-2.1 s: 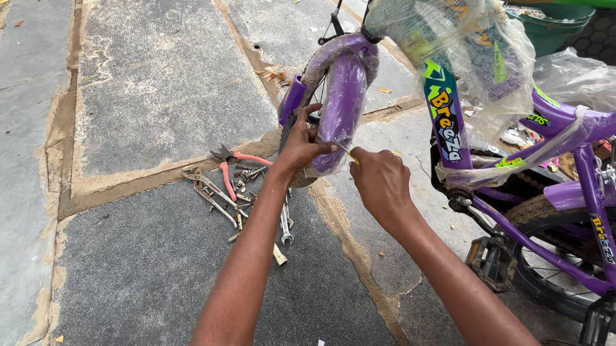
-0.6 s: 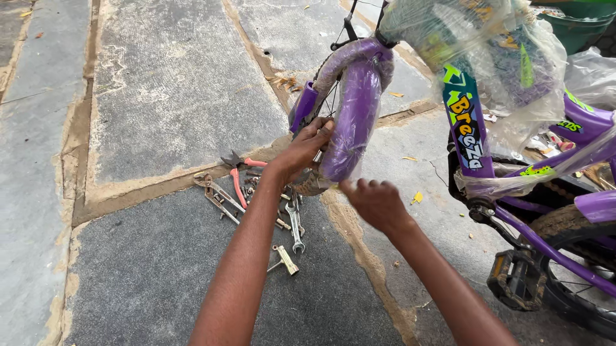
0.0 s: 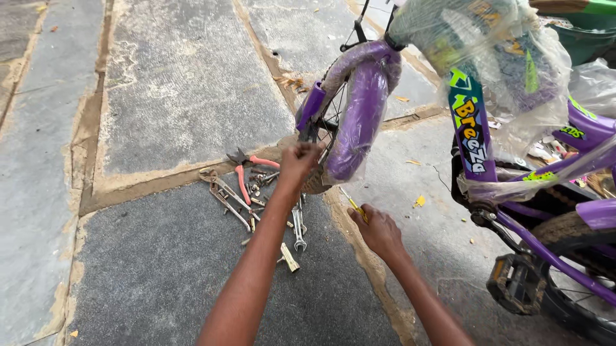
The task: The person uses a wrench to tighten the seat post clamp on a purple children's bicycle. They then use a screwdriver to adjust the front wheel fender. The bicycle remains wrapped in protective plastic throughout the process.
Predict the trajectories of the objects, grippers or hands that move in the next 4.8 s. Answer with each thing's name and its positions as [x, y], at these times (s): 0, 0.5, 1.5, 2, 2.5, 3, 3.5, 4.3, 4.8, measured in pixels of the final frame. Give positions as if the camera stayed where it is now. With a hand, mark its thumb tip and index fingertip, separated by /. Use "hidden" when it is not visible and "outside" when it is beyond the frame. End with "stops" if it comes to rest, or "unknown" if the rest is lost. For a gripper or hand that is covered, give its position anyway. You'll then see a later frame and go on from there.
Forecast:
yellow-handled screwdriver: [356, 208] [353, 188] [354, 209] [387, 166] [371, 164] [367, 163] [366, 164] [365, 164] [369, 171]
left hand: [324, 144]/[320, 149] [328, 175]/[322, 171] [330, 186]/[325, 184] [346, 134]/[337, 116] [351, 135]/[346, 136] [352, 135]/[347, 137] [353, 137]/[348, 140] stops
right hand: [349, 210]/[359, 216] [344, 200]/[341, 206] [368, 204]/[370, 203] [384, 182]/[391, 162] [379, 181]/[379, 163] [380, 185]/[375, 164] [376, 187]/[369, 163] [380, 185]/[372, 163] [372, 179]/[375, 175]

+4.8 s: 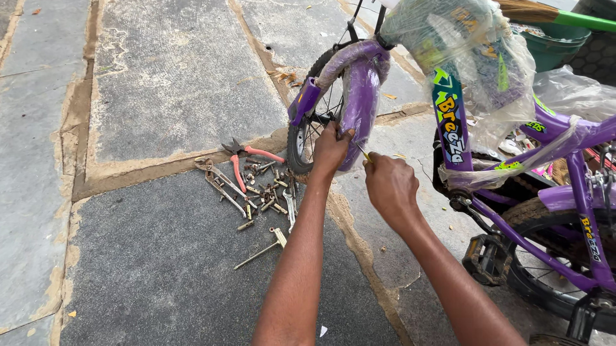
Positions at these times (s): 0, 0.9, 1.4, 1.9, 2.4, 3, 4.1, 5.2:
right hand: [371, 164]/[373, 161] [371, 166]/[374, 161] [383, 174]/[374, 153] [373, 173]/[372, 156] [378, 171]/[370, 152] [372, 166]/[373, 158] [382, 172]/[375, 151] [381, 172]/[373, 152]

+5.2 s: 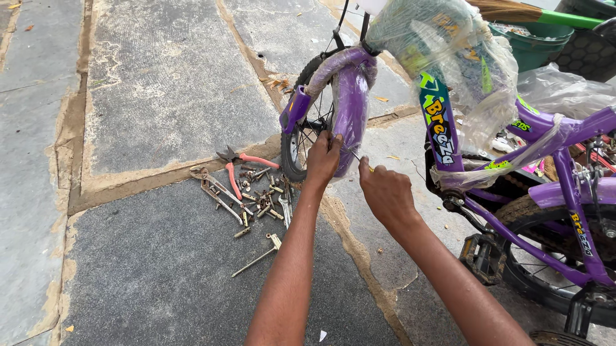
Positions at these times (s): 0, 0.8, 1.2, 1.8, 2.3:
yellow-handled screwdriver: [364, 164] [357, 160] [362, 162] [360, 156] [362, 152]
right hand: [374, 177]/[365, 157] [362, 180]/[362, 159] [361, 168]/[365, 168] [375, 167]/[366, 153] [377, 156]/[375, 153]

